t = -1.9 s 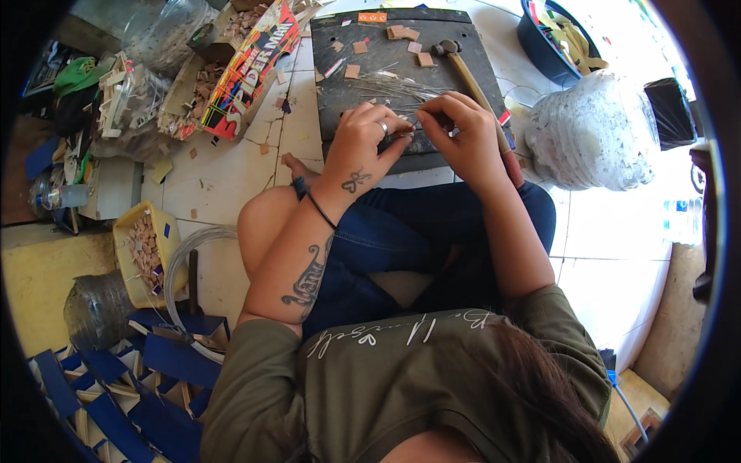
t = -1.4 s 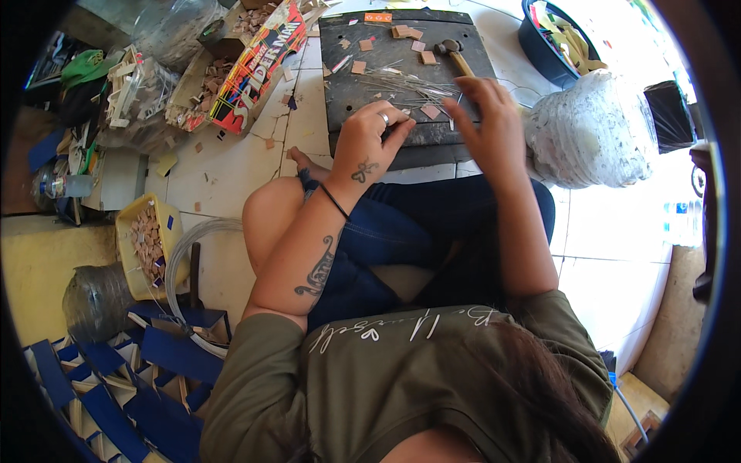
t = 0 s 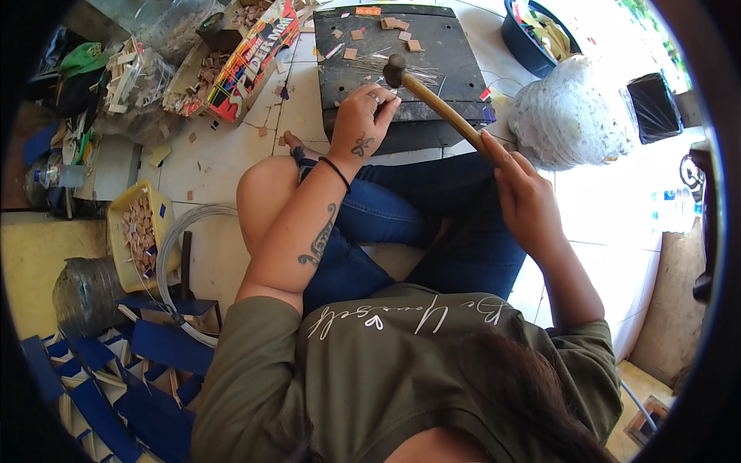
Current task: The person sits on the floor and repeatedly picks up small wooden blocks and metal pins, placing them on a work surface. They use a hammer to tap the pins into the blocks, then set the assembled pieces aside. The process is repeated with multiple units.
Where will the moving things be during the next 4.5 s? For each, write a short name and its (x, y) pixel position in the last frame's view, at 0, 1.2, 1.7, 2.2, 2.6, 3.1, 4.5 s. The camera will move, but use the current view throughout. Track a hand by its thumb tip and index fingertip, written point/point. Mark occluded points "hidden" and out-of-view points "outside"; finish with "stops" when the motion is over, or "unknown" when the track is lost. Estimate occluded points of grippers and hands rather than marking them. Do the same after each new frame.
hammer with wooden handle: (449, 116) (440, 129) (452, 133) (452, 136) (463, 130) (448, 129) (484, 133)
small square wooden block: hidden (382, 119) (381, 116) (380, 113) (363, 114) (371, 115) hidden
left hand: (397, 102)/(391, 104) (388, 130)/(385, 123) (376, 118)/(377, 112) (379, 121)/(383, 115) (379, 115)/(375, 110) (379, 123)/(375, 117) (384, 113)/(384, 110)
right hand: (501, 175)/(488, 129) (472, 181)/(465, 146) (480, 181)/(474, 147) (483, 189)/(477, 154) (491, 182)/(488, 148) (476, 178)/(469, 144) (508, 188)/(506, 158)

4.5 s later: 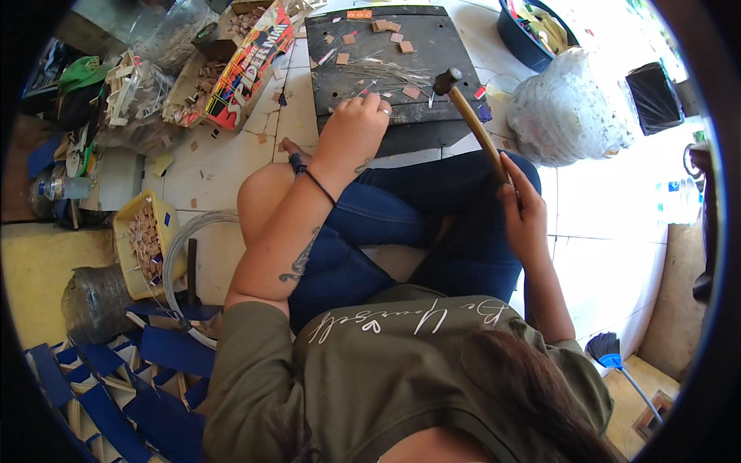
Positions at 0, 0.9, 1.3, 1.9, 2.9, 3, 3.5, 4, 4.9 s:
hammer with wooden handle: (479, 132) (459, 110) (444, 105) (441, 122) (459, 77) stops
thin metal pin: hidden hidden hidden hidden hidden hidden hidden (419, 52) (400, 79)
left hand: (378, 117)/(379, 114) (386, 101)/(380, 104) (387, 103)/(382, 105) (387, 102)/(382, 106) (132, 230)/(136, 227) (121, 240)/(124, 237) (243, 133)/(205, 116) (365, 49)/(358, 38) (384, 115)/(380, 110)
right hand: (506, 187)/(502, 157) (499, 172)/(492, 134) (495, 170)/(483, 126) (488, 175)/(475, 136) (490, 88)/(500, 62) (478, 89)/(484, 61) (405, 84)/(407, 79) (425, 63)/(427, 63) (414, 89)/(413, 84)

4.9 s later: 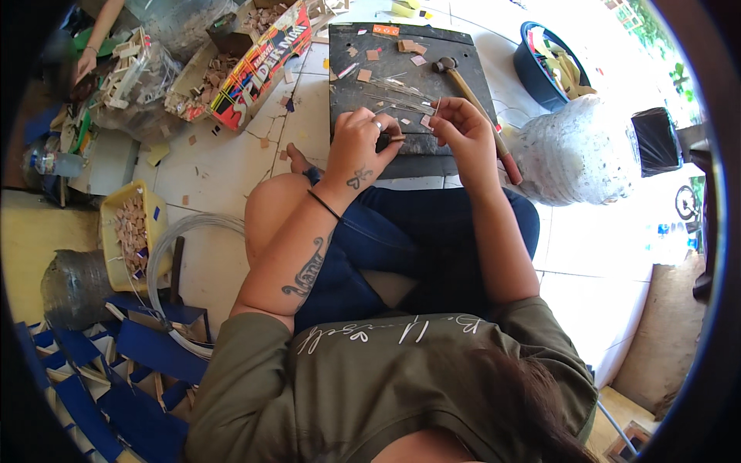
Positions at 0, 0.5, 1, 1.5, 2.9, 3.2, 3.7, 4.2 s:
hammer with wooden handle: (477, 108) (477, 108) (477, 108) (477, 108) (480, 122) (474, 141) (481, 139) (480, 143)
thin metal pin: (420, 106) (430, 117) (421, 124) (413, 130) hidden hidden hidden hidden
left hand: (397, 141)/(395, 135) (403, 135)/(403, 124) (400, 141)/(401, 128) (401, 138)/(397, 130) (408, 130)/(403, 131) stops
right hand: (433, 119)/(432, 114) (433, 127)/(439, 122) (426, 127)/(433, 123) (414, 125)/(420, 121) (498, 163)/(492, 139) (499, 206)/(499, 165) (506, 204)/(500, 162) (505, 205)/(502, 163)

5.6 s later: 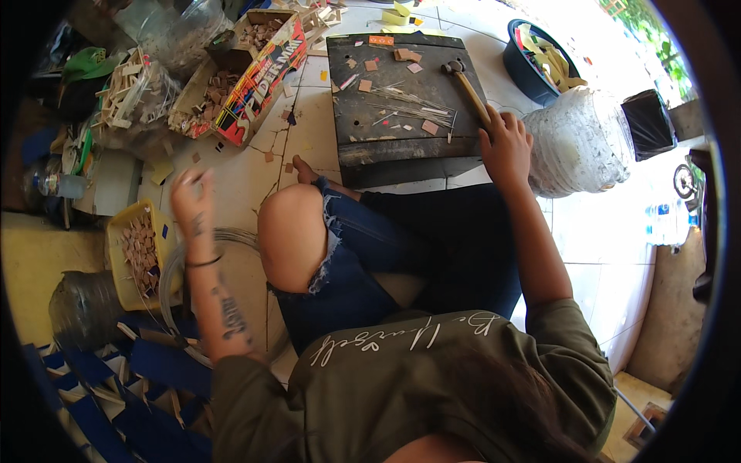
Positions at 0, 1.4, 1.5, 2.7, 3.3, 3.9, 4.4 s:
hammer with wooden handle: (478, 105) (477, 73) (477, 105) stops
small square wooden block: hidden (398, 53) (404, 59) (410, 134) (411, 142) stops
thin metal pin: hidden (433, 110) (437, 112) (426, 136) (422, 138) stops
left hand: (207, 173)/(201, 176) (405, 55)/(397, 51) (409, 67)/(400, 64) (408, 139)/(407, 131) (407, 149)/(407, 140) stops
right hand: (483, 127)/(485, 103) (442, 105)/(443, 104) (446, 106)/(447, 103) (438, 120)/(441, 115) (428, 129)/(430, 122) (421, 132)/(425, 125) (419, 133)/(421, 127)

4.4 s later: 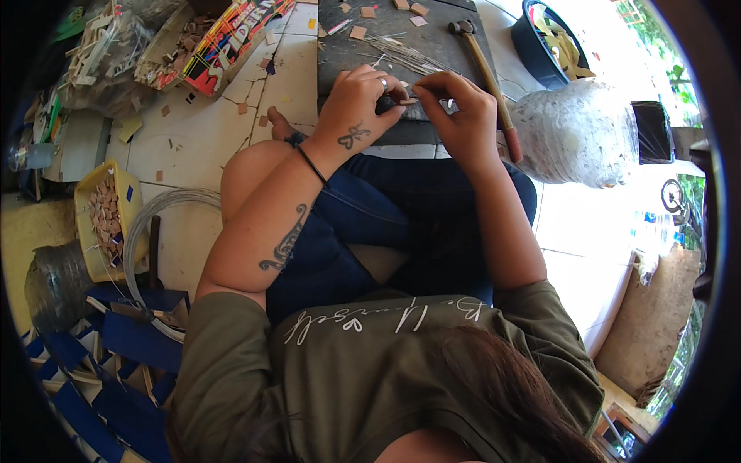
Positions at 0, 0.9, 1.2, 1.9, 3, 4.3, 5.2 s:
hammer with wooden handle: (492, 84) (492, 84) (492, 84) (492, 84) (489, 127) (481, 78) (476, 63)
left hand: (401, 108)/(402, 100) (402, 108)/(403, 98) (402, 107)/(402, 100) (413, 97)/(410, 90) (411, 93)/(407, 94) (408, 93)/(406, 91) (415, 98)/(415, 109)
right hand: (418, 91)/(422, 86) (419, 88)/(424, 84) (423, 87)/(429, 81) (418, 90)/(421, 81) (506, 195)/(508, 151) (466, 102)/(482, 77) (434, 70)/(421, 79)

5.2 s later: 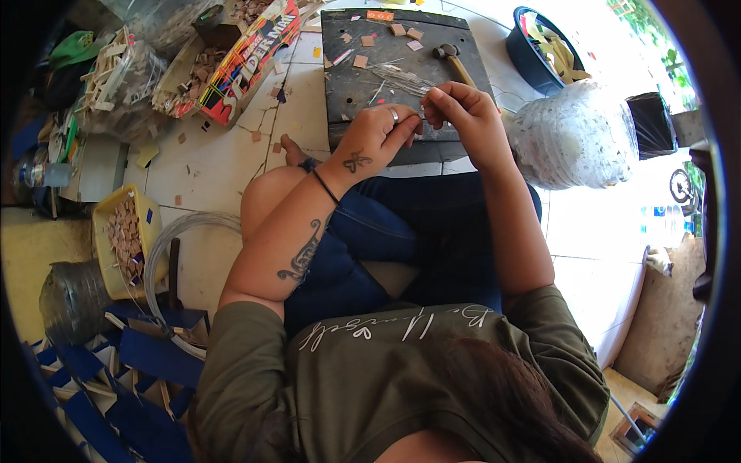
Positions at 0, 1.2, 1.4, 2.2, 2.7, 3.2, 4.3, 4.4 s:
hammer with wooden handle: (468, 82) (488, 111) (479, 135) (479, 136) (489, 129) (487, 92) (469, 66) (469, 66)
left hand: (415, 121)/(416, 130) (412, 109)/(400, 111) (411, 105)/(398, 108) unknown
right hand: (430, 93)/(420, 101) (499, 157)/(497, 131) (505, 194)/(505, 154) (506, 192)/(503, 152) (507, 190)/(506, 150) (497, 127)/(497, 101) (460, 77)/(458, 77) (456, 78)/(455, 77)

